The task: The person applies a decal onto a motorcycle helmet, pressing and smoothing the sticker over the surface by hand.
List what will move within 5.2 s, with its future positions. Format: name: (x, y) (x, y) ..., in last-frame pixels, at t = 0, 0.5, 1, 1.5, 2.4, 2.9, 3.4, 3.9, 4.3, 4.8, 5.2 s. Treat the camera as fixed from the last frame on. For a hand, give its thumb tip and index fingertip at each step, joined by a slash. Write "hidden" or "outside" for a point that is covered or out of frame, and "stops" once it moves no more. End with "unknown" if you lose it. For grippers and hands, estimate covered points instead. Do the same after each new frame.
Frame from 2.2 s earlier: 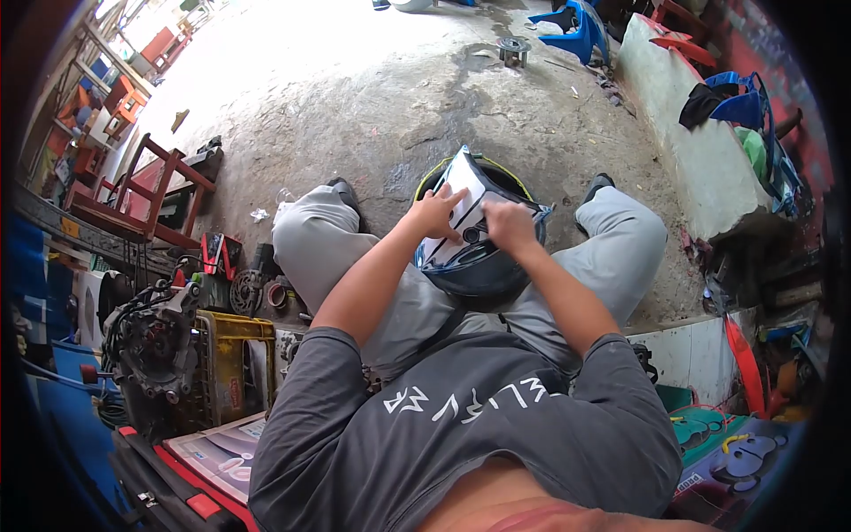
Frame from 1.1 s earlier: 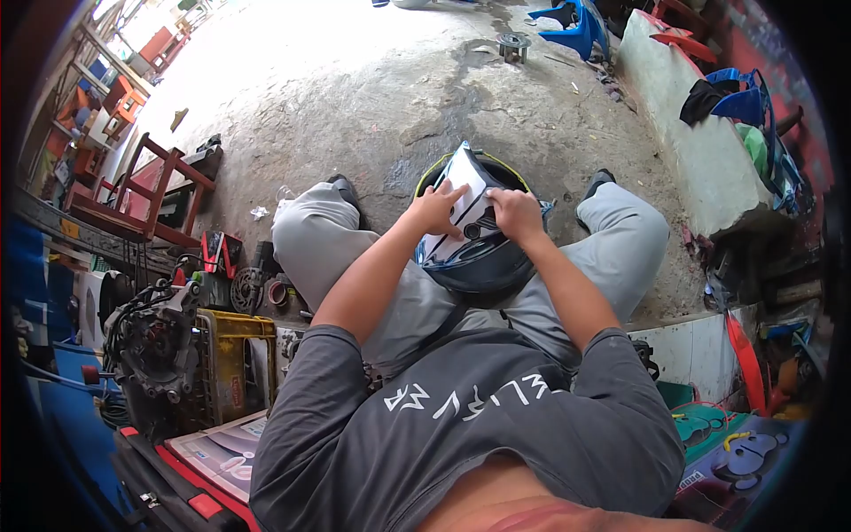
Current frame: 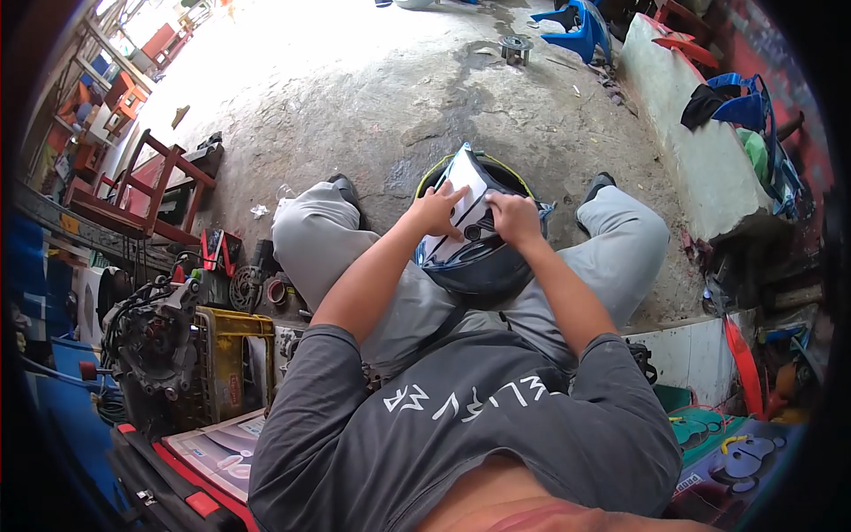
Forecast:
right hand: (491, 203)/(489, 201) (478, 218)/(475, 213) (476, 217)/(473, 212) (487, 207)/(483, 204) (485, 220)/(481, 216) (477, 223)/(471, 219) (491, 206)/(488, 202) (480, 219)/(476, 216) (476, 226)/(472, 222) (493, 208)/(488, 206) (487, 214)/(482, 210)

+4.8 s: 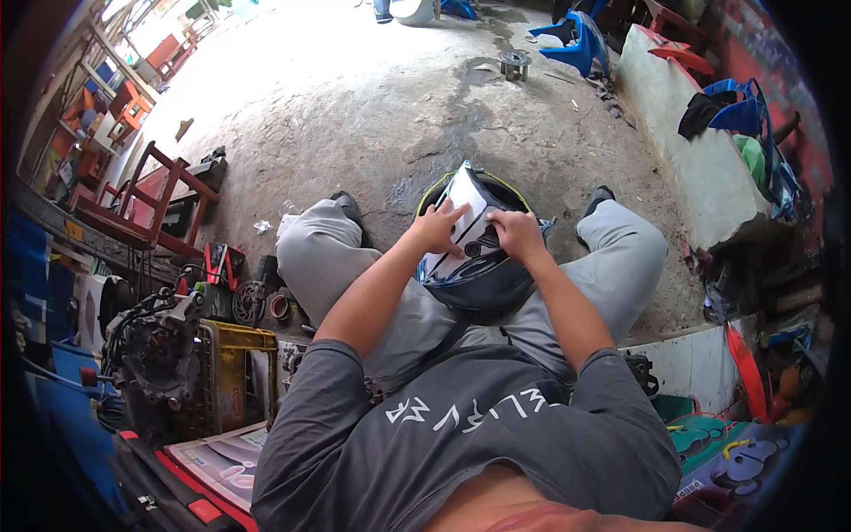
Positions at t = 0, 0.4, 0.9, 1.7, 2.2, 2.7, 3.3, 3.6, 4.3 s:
right hand: (493, 225)/(488, 223) (487, 231)/(482, 227) (478, 240)/(472, 236) (487, 225)/(485, 222) (486, 228)/(483, 224) (479, 235)/(476, 231) (476, 240)/(472, 236) (484, 232)/(481, 229) (479, 240)/(475, 237)

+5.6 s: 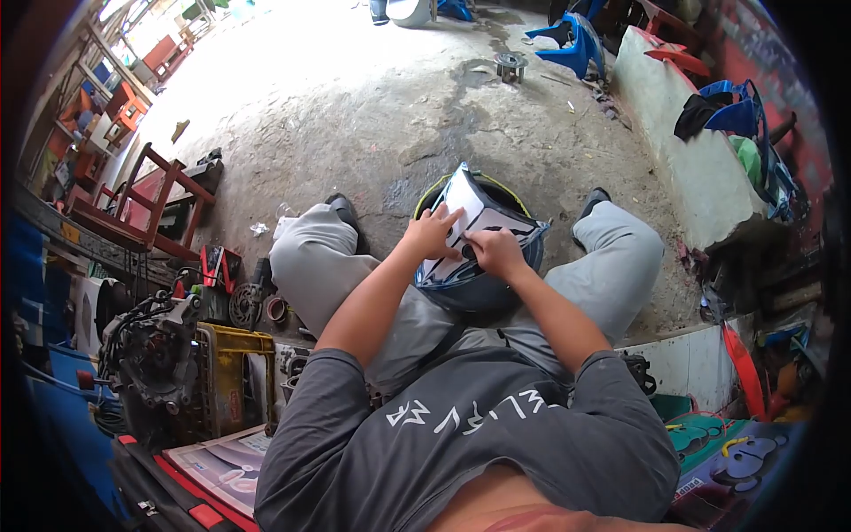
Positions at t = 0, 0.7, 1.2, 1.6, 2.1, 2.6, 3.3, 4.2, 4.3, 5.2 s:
right hand: (471, 242)/(468, 236) (478, 242)/(470, 234) (486, 240)/(478, 232) (481, 251)/(471, 244) (488, 235)/(481, 226) (493, 229)/(486, 219) (491, 227)/(485, 218) (491, 238)/(482, 226) (495, 230)/(489, 217) (484, 240)/(475, 231)

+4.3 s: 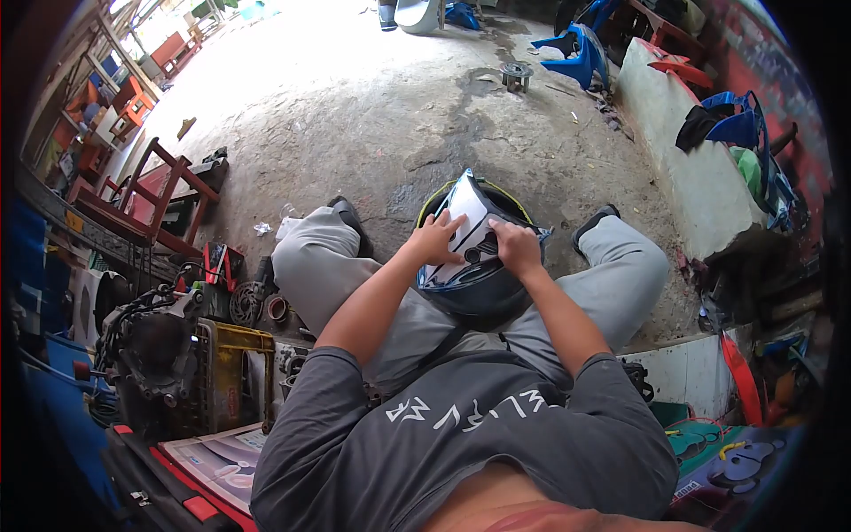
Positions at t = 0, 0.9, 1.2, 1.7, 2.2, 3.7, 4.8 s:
right hand: (498, 235)/(492, 222) (486, 245)/(478, 236) (485, 248)/(477, 239) (490, 239)/(481, 231) stops

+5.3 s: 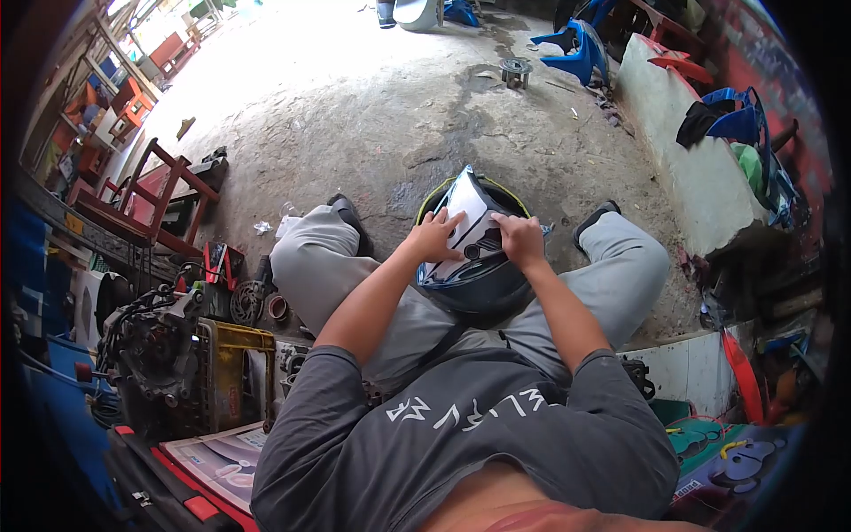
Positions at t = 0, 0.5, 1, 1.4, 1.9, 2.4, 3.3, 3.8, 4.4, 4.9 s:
right hand: (498, 227)/(491, 220) (493, 235)/(484, 229) (482, 249)/(470, 242) (481, 248)/(471, 241) (497, 227)/(491, 219) (486, 239)/(480, 232) (492, 231)/(486, 225) (487, 238)/(481, 229) (491, 231)/(486, 223) (482, 243)/(476, 236)

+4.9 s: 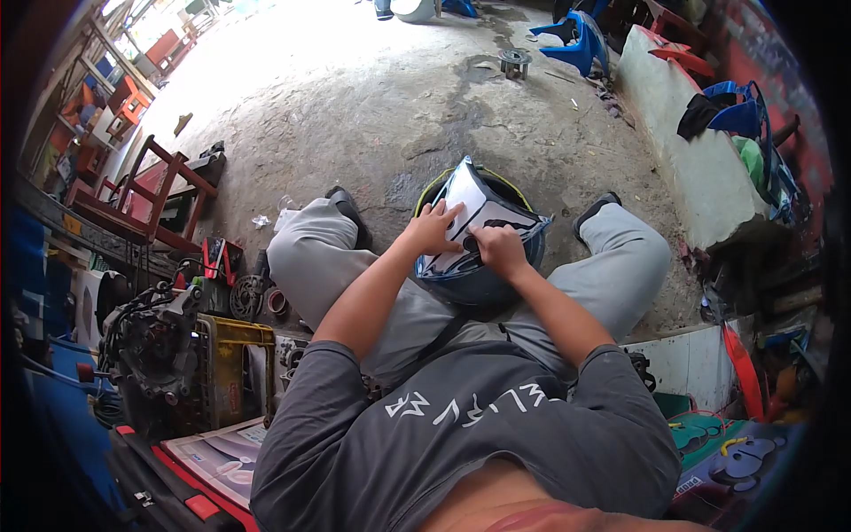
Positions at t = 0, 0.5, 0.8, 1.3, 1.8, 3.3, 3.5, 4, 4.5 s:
right hand: (481, 234)/(475, 227) (494, 219)/(487, 210) (486, 231)/(478, 221) (495, 223)/(488, 210) (483, 238)/(473, 227) (496, 225)/(489, 208) (484, 237)/(475, 223) (497, 219)/(493, 211) (482, 234)/(476, 228)

